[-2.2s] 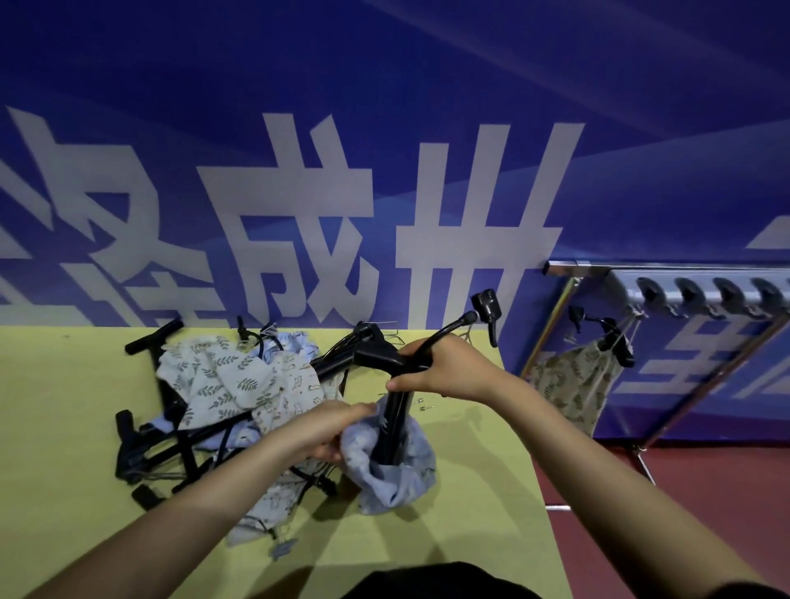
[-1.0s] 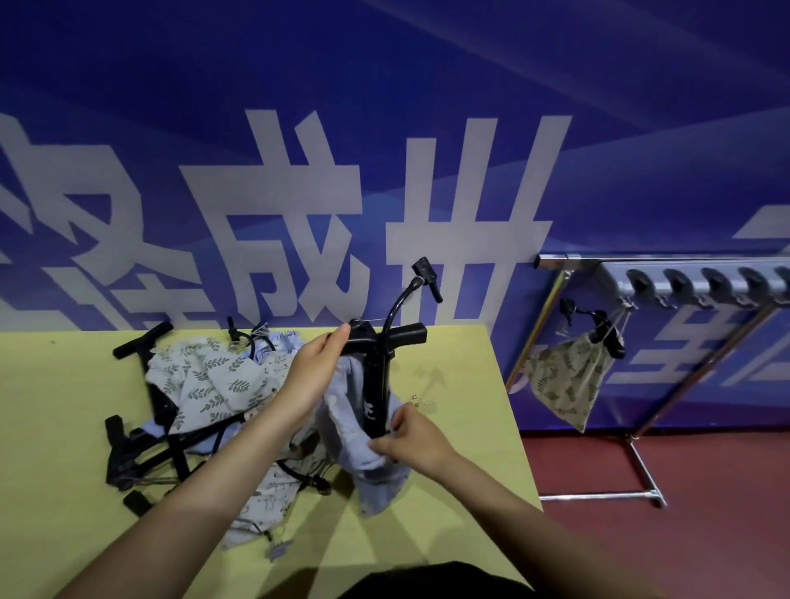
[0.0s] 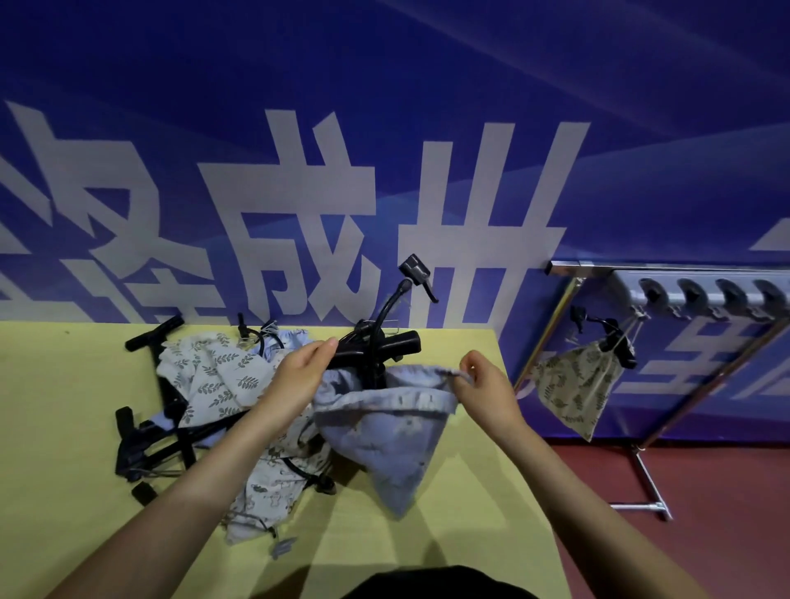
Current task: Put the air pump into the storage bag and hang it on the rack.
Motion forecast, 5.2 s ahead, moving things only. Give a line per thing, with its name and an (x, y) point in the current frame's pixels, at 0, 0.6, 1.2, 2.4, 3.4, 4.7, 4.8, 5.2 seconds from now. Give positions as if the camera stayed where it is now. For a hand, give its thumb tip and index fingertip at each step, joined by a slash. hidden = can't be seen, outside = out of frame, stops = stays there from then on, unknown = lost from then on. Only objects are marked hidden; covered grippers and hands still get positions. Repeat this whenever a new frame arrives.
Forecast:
black air pump: (373, 373) (378, 363) (404, 393) (385, 391) (365, 367) (410, 366) (413, 366) (405, 367)
light blue floral drawstring bag: (386, 435) (396, 426) (388, 450) (384, 444) (383, 422) (399, 421) (398, 424) (392, 426)
left hand: (335, 337)/(346, 343) (349, 349)/(348, 357) (354, 375)/(359, 364) (359, 333)/(354, 330) (343, 338)/(339, 334) (352, 361)/(351, 340) (344, 371)/(346, 363) (345, 379)/(336, 405)
right hand: (456, 379)/(464, 381) (414, 334)/(414, 306) (393, 363)/(412, 361) (375, 361)/(379, 348) (433, 356)/(449, 373) (427, 341)/(427, 349) (429, 338)/(431, 346) (420, 332)/(434, 341)

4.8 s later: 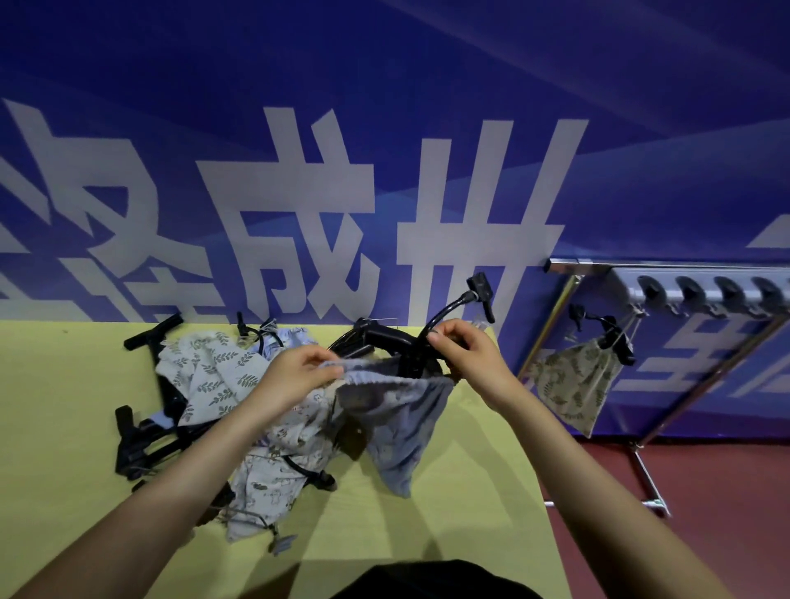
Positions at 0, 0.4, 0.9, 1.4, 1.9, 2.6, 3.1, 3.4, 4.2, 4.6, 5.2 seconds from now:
black air pump: (412, 362) (404, 363) (404, 358) (420, 345) (448, 340) (475, 328) (550, 309) (601, 300) (671, 295) (669, 296) (676, 321)
light blue floral drawstring bag: (397, 420) (391, 422) (384, 414) (404, 382) (444, 384) (458, 376) (537, 373) (600, 355) (682, 346) (666, 342) (691, 359)
left hand: (344, 367)/(345, 359) (345, 376)/(336, 402) (329, 300)/(337, 305) (343, 287)/(359, 275) (398, 307)/(415, 296) (462, 310)/(478, 301) (535, 300)/(551, 290) (590, 292)/(606, 279) (650, 270)/(667, 263) (647, 272)/(668, 252) (649, 288)/(680, 278)
right hand: (428, 334)/(430, 343) (419, 329)/(434, 337) (401, 340)/(414, 346) (461, 312)/(476, 332) (448, 353)/(476, 341) (487, 330)/(520, 327) (565, 302)/(609, 304) (637, 286)/(667, 294) (685, 281)/(698, 284) (673, 288)/(677, 276) (683, 279)/(690, 288)

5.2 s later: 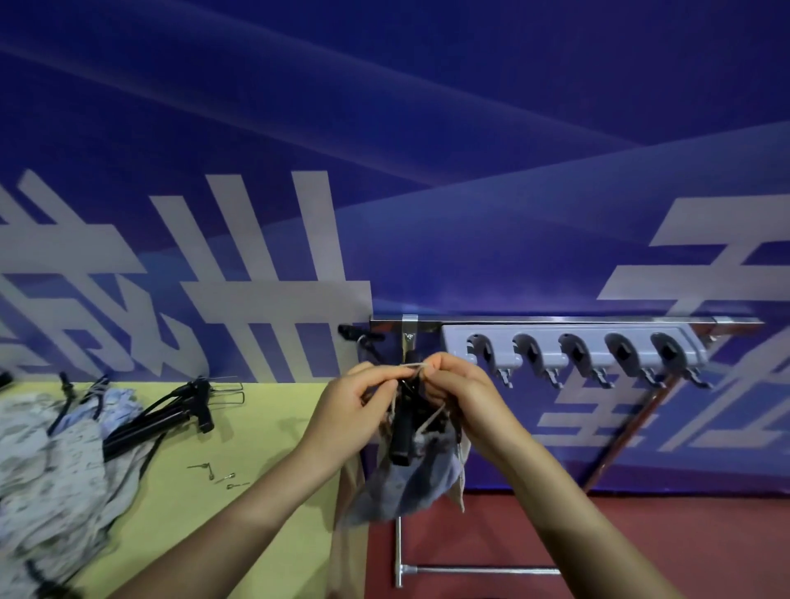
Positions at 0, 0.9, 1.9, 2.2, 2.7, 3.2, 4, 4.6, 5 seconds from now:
black air pump: (405, 426) (513, 422) (513, 440) (504, 428) (519, 427) (517, 446) (503, 433) (500, 425) (515, 417)
light blue floral drawstring bag: (407, 482) (485, 489) (469, 473) (472, 468) (494, 456) (513, 513) (481, 483) (474, 461) (499, 480)
left hand: (391, 378)/(418, 367) (503, 360)/(499, 374) (522, 389)/(514, 396) (524, 365)/(516, 369) (524, 374)/(514, 383) (519, 389)/(511, 401) (499, 374)/(492, 384) (479, 386)/(480, 370) (368, 376)/(379, 370)
right hand: (421, 368)/(425, 381) (538, 362)/(543, 371) (540, 392)/(542, 399) (539, 379)/(539, 385) (538, 376)/(539, 383) (531, 388)/(531, 395) (519, 372)/(518, 374) (512, 378)/(514, 384) (421, 361)/(414, 371)

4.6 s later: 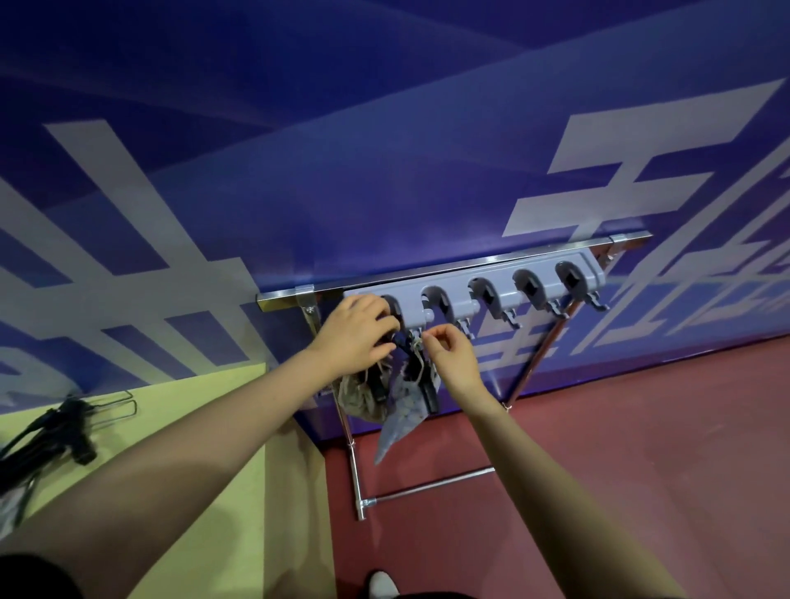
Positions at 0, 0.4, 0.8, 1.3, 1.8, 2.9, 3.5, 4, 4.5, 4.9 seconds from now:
light blue floral drawstring bag: (405, 410) (426, 422) stops
white leaf-print drawstring bag: hidden outside outside outside outside outside outside outside (62, 570) outside
left hand: (390, 351)/(389, 333) (259, 370)/(271, 360) (45, 504)/(66, 494) outside outside outside outside outside outside outside
right hand: (424, 335)/(426, 342) (313, 347)/(304, 362) (125, 500)/(97, 528) outside outside outside outside outside outside outside

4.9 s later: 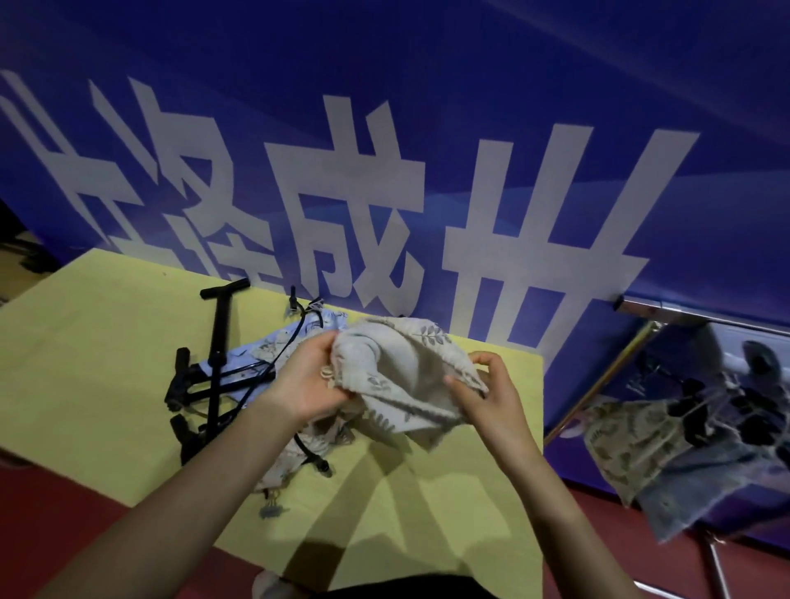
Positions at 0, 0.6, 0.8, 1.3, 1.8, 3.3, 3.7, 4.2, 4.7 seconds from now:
white leaf-print drawstring bag: (401, 374) (375, 393) (381, 396) (353, 430) (372, 459) (393, 445) (401, 466) stops
left hand: (356, 336)/(374, 338) (332, 338)/(341, 342) (317, 326)/(338, 341) (337, 357)/(348, 373) (366, 404)/(372, 415) (366, 393)/(386, 407) (338, 409)/(342, 421) (235, 370)/(238, 379) (195, 345)/(198, 355)
right hand: (445, 375)/(458, 367) (434, 391)/(415, 370) (401, 400)/(378, 406) (440, 458)/(440, 455) (431, 425)/(439, 416) (431, 462)/(429, 443) (420, 454)/(452, 484) (315, 418)/(308, 426) (216, 438)/(211, 444)

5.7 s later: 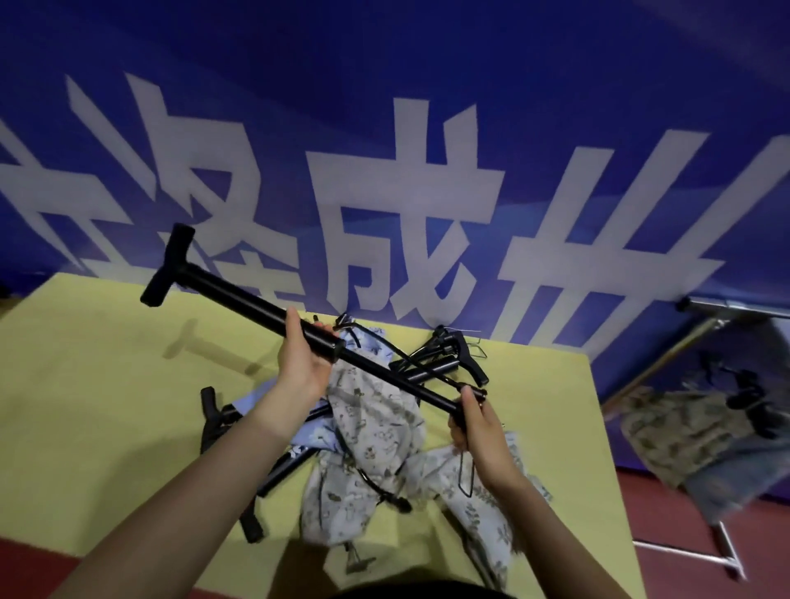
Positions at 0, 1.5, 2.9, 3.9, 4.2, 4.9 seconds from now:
black air pump: (323, 343) (431, 356) (481, 420) (500, 447) (504, 448) (515, 440)
left hand: (298, 308)/(315, 325) (489, 407)/(490, 395) (500, 466)/(491, 436) (571, 441)/(571, 492) (570, 440)/(575, 476) (572, 446)/(564, 460)
right hand: (461, 388)/(458, 414) (545, 442)/(519, 457) (621, 300)/(593, 278) (628, 335)/(599, 330) (624, 330)/(603, 359) (631, 329)/(614, 364)

